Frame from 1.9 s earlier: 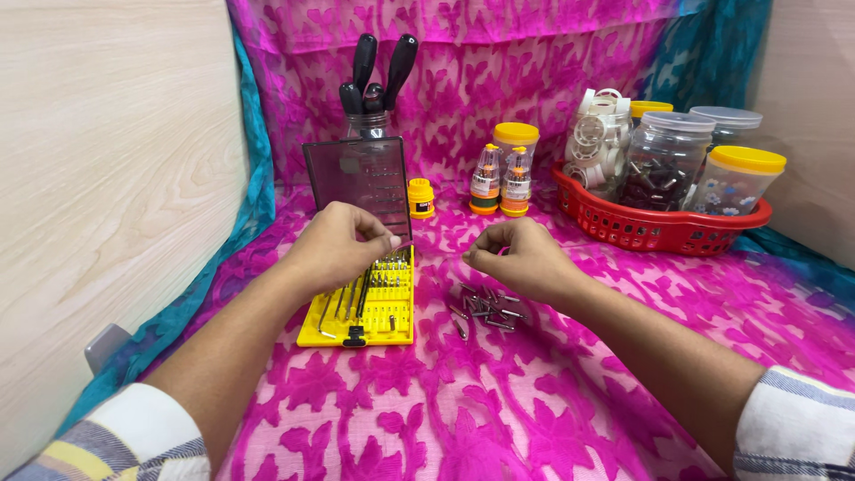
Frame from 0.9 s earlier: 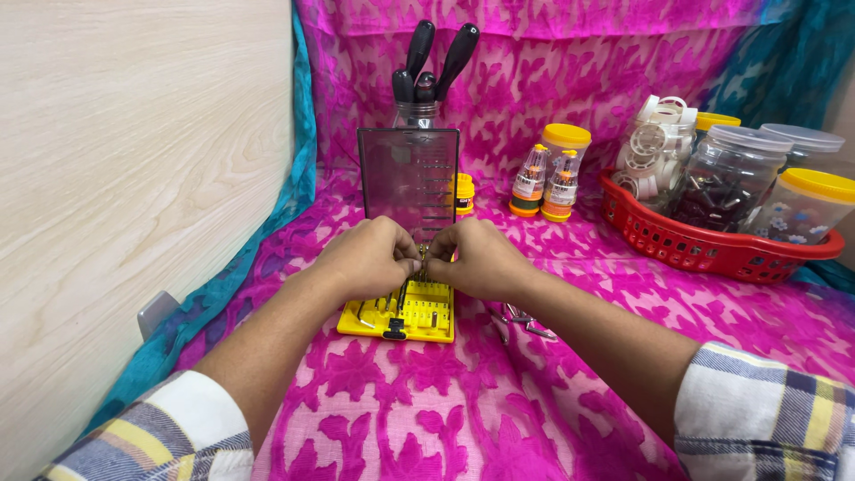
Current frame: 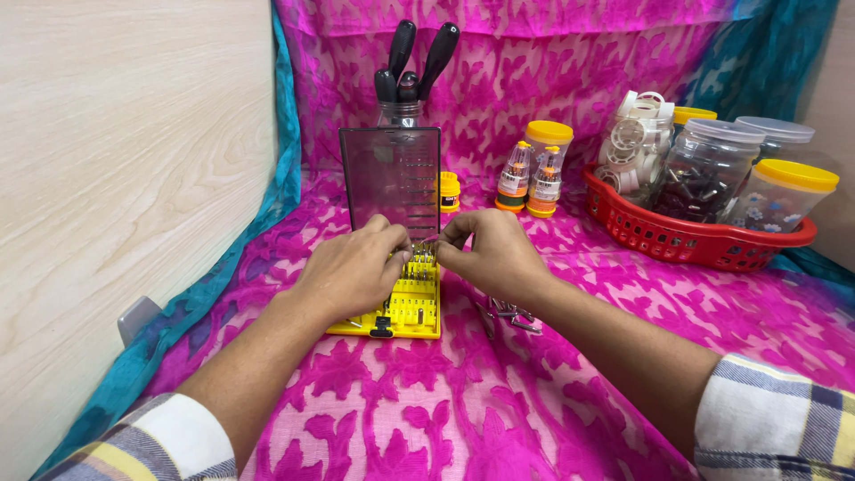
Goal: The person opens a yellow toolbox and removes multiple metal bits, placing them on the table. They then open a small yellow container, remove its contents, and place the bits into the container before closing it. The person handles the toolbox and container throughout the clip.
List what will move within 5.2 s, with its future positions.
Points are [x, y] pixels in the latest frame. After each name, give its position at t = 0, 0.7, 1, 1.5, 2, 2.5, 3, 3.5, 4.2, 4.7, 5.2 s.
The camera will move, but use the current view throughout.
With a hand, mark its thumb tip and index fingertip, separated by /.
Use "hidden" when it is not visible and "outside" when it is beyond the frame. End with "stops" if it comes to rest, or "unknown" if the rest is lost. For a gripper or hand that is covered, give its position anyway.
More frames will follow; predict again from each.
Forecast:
small metal bit: [433, 253] [502, 270] hidden hidden hidden hidden hidden hidden hidden hidden hidden
small metal bit: hidden hidden hidden hidden hidden hidden [415, 247] [477, 268] hidden hidden hidden
left hand: [407, 255]/[400, 246] [494, 263]/[469, 264] [444, 237]/[432, 234] [398, 265]/[394, 256] [390, 264]/[392, 259] [410, 258]/[389, 254] [407, 232]/[397, 234] [472, 253]/[462, 254] [396, 248]/[393, 246] [403, 268]/[402, 260] [402, 234]/[404, 234]
right hand: [441, 252]/[445, 246] [510, 252]/[516, 253] [510, 249]/[511, 247] [453, 260]/[454, 258] [449, 264]/[450, 262] [435, 270]/[432, 265] [431, 267]/[433, 272] [514, 246]/[519, 256] [480, 261]/[480, 268] [434, 269]/[432, 267] [433, 251]/[435, 251]

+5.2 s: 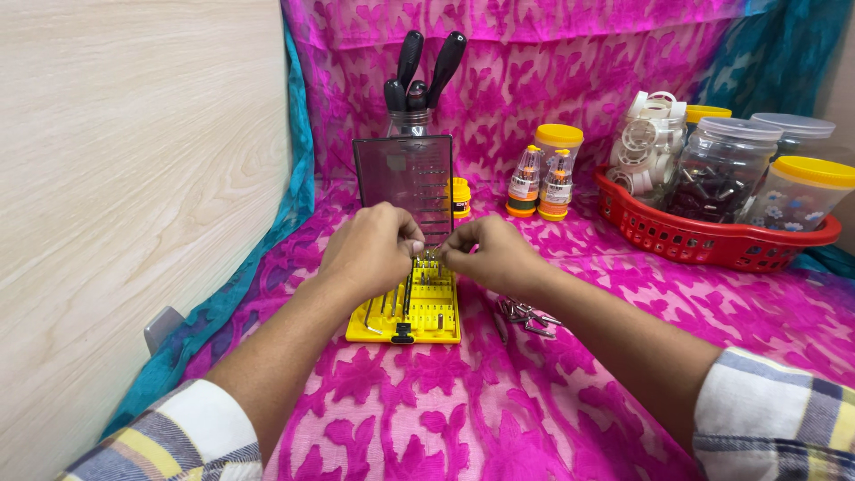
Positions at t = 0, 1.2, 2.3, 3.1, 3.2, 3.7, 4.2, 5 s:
small metal bit: hidden hidden hidden hidden hidden hidden [443, 264] [479, 260]
left hand: [413, 243]/[415, 243] [410, 277]/[409, 268] [450, 247]/[444, 243] [427, 249]/[426, 247] [423, 252]/[421, 250] [439, 254]/[436, 251] [434, 258]/[432, 255] [428, 242]/[427, 242]
right hand: [444, 258]/[446, 258] [441, 270]/[442, 270] [522, 266]/[520, 273] [491, 258]/[491, 259] [475, 259]/[476, 262] [449, 262]/[454, 267] [446, 255]/[454, 261] [487, 248]/[490, 257]

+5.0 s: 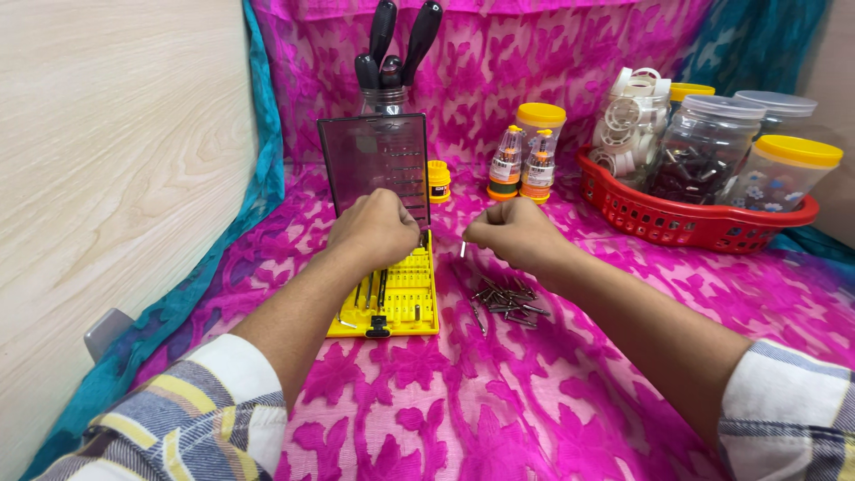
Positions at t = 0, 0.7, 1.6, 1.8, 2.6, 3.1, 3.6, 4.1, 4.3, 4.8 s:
small metal bit: hidden hidden hidden [403, 250] [465, 242] hidden hidden hidden hidden hidden
small metal bit: hidden hidden hidden [411, 251] [486, 265] hidden hidden hidden hidden hidden
small metal bit: hidden hidden hidden hidden hidden hidden hidden hidden [389, 250] [446, 250]
small metal bit: hidden hidden hidden hidden hidden hidden hidden hidden [399, 239] [480, 266]
left hand: [407, 230]/[406, 230] [459, 233]/[456, 230] [400, 243]/[395, 245] [400, 243]/[397, 244] [461, 228]/[456, 235] [425, 231]/[425, 234] [382, 246]/[384, 248] [386, 243]/[382, 250] [386, 242]/[381, 251] [440, 239]/[437, 248]
right hand: [470, 235]/[474, 245] [503, 254]/[511, 263] [415, 250]/[424, 253] [412, 239]/[424, 242] [492, 252]/[498, 261] [496, 252]/[498, 258] [406, 244]/[408, 248] [397, 242]/[410, 244] [404, 229]/[409, 232] [482, 251]/[488, 262]

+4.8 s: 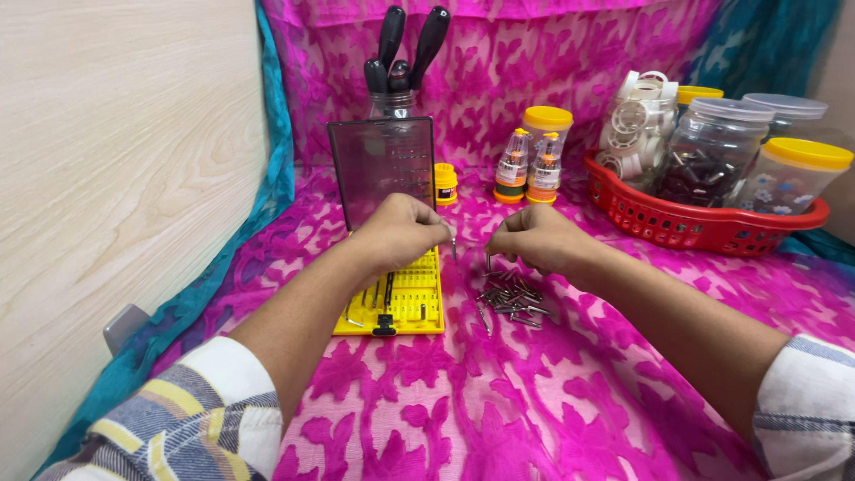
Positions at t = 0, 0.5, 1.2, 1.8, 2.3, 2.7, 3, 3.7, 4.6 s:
small metal bit: hidden hidden hidden [417, 238] [457, 241] hidden hidden hidden hidden
small metal bit: hidden hidden hidden [427, 239] [480, 250] hidden hidden hidden hidden
left hand: [449, 235]/[446, 244] [435, 231]/[435, 231] [411, 239]/[409, 233] [415, 232]/[411, 231] [454, 227]/[451, 233] [477, 242]/[470, 242] [407, 235]/[406, 238] [392, 238]/[391, 238] [393, 234]/[393, 235]
right hand: [489, 247]/[496, 259] [485, 245]/[490, 254] [431, 242]/[431, 233] [433, 230]/[433, 229] [485, 238]/[488, 245] [512, 237]/[517, 248] [470, 237]/[471, 243] [412, 244]/[415, 245] [403, 231]/[406, 233]

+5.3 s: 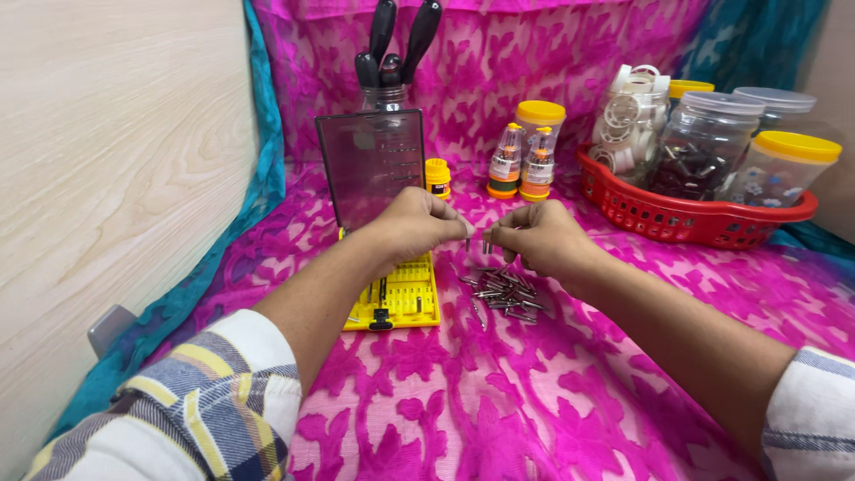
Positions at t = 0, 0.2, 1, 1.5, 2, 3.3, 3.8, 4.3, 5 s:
metal extension bar with black collar: [370, 282] [370, 282] [370, 282] [370, 282] [370, 280] [373, 240] [467, 238] [517, 272] hidden
small metal bit: [468, 243] [486, 259] hidden hidden hidden hidden hidden hidden hidden
small metal bits: [486, 246] [506, 257] hidden hidden hidden hidden hidden hidden hidden
left hand: [467, 234]/[464, 236] [488, 244]/[480, 241] [366, 263]/[347, 262] [372, 264]/[356, 264] [373, 253]/[354, 267] [380, 220]/[377, 237] [465, 219]/[457, 233] [381, 229]/[384, 242] [355, 289]/[334, 291]
right hand: [490, 237]/[492, 245] [509, 243]/[516, 250] [400, 261]/[401, 265] [386, 279]/[384, 265] [387, 281]/[384, 270] [387, 285]/[383, 271] [472, 242]/[459, 230] [520, 261]/[527, 250] [397, 278]/[394, 272]

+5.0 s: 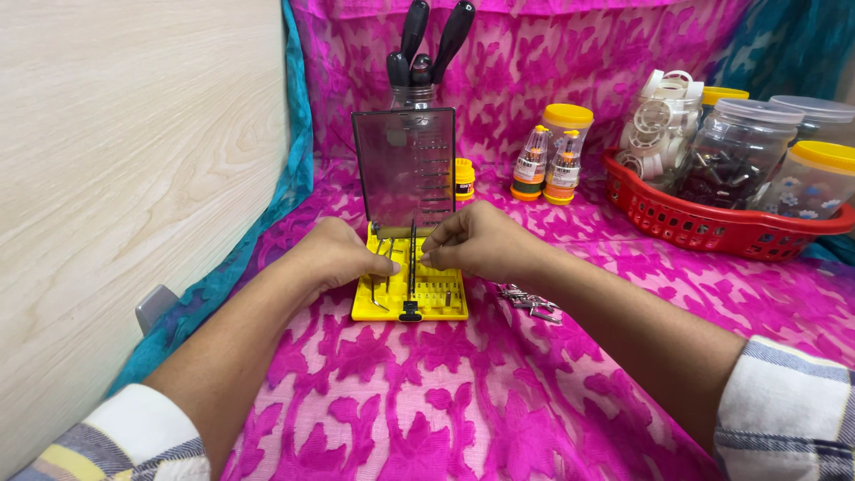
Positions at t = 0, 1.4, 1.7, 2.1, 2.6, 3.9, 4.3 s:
thin L-shaped metal key: [373, 291] hidden hidden [445, 237] [547, 241] hidden hidden
thin straight metal rod: [389, 270] [361, 250] [370, 251] [384, 253] [511, 277] hidden hidden
left hand: [388, 272]/[368, 274] [370, 238]/[356, 254] [371, 236]/[355, 253] [417, 228]/[409, 243] [508, 249]/[494, 247] [376, 245]/[358, 235] [376, 246]/[356, 242]
right hand: [430, 263]/[427, 258] [368, 305]/[393, 278] [356, 298]/[384, 271] [465, 232]/[478, 235] [572, 239]/[570, 240] [393, 249]/[408, 240] [388, 247]/[400, 256]

